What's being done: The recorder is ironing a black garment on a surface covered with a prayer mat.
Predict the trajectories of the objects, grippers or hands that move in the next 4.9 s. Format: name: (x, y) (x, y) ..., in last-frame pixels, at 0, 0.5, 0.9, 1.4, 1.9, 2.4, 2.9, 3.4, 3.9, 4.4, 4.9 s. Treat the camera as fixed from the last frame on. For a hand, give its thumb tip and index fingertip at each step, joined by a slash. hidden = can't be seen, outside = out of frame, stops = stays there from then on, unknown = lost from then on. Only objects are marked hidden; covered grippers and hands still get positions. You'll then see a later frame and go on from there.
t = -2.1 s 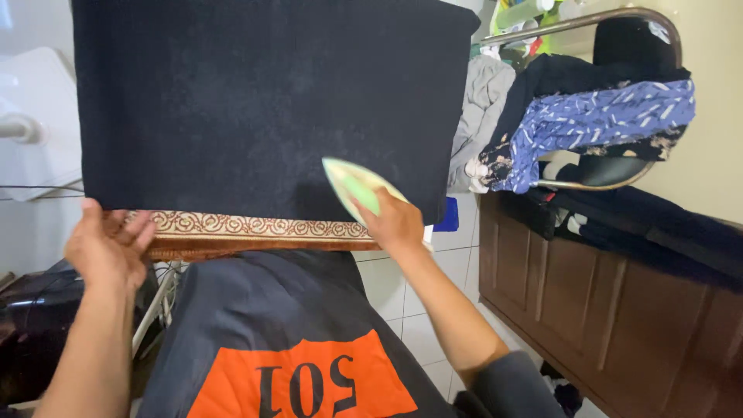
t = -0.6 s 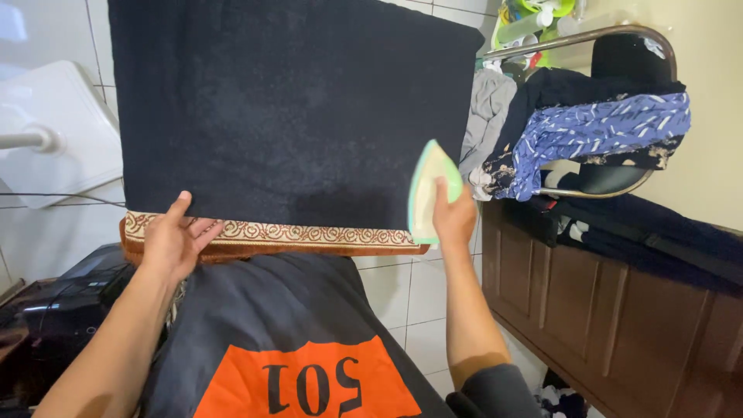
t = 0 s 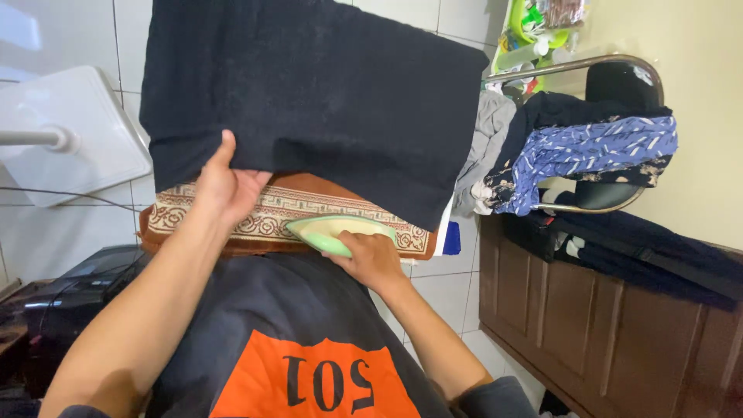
green and cream clothes iron: (341, 235) (344, 243) (344, 243) (344, 243) (344, 243) (344, 243) (344, 243) (344, 243) (344, 240) (370, 211) (435, 168)
black garment: (313, 102) (318, 99) (303, 91) (231, 4) outside (347, 121) (327, 109) (312, 121) (335, 124) (326, 118) (326, 118)
left hand: (230, 133)/(256, 131) (220, 131)/(250, 123) (162, 136)/(193, 122) outside outside (228, 199)/(237, 205) (128, 67)/(140, 67) (78, 179)/(80, 177) (195, 137)/(166, 112) (274, 165)/(254, 117) (275, 172)/(256, 127)
right hand: (326, 256)/(344, 246) (324, 146)/(298, 166) (383, 127)/(369, 116) outside unknown

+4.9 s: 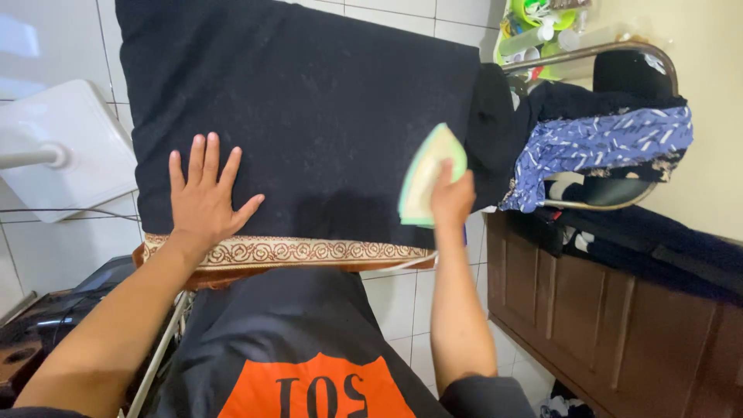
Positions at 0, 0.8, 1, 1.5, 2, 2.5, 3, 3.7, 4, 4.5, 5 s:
green and cream clothes iron: (432, 178) (455, 102) (408, 139) (415, 226) (273, 222) (393, 228) (297, 146) (238, 194) (354, 90) (243, 91) (460, 98)
black garment: (311, 125) (311, 125) (311, 125) (311, 125) (310, 137) (284, 140) (292, 132) (306, 126) (303, 127) (312, 131) (312, 131)
left hand: (261, 194)/(237, 148) (213, 92)/(164, 37) (203, 132)/(161, 92) (155, 208)/(127, 204) (137, 195)/(156, 190) (82, 199)/(82, 187) (93, 216)/(75, 215) (139, 223)/(104, 216) (133, 228)/(100, 221) (134, 228)/(115, 221) (150, 234)/(126, 221)
right hand: (443, 159)/(449, 172) (467, 72)/(476, 95) (412, 122)/(428, 135) (416, 217)/(430, 220) (250, 248)/(273, 225) (391, 232)/(408, 220) (293, 140)/(324, 134) (205, 219)/(231, 200) (344, 68)/(374, 78) (217, 80)/(251, 69) (475, 65)/(485, 87)

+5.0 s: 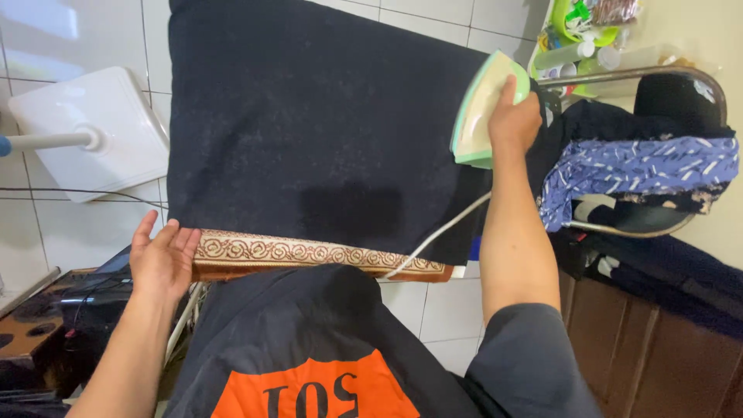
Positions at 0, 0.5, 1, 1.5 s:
green and cream clothes iron: (488, 111) (361, 217) (408, 216) (313, 227)
right hand: (505, 79)/(514, 101) (356, 219)/(379, 211) (410, 210)/(428, 212) (289, 251)/(309, 231)

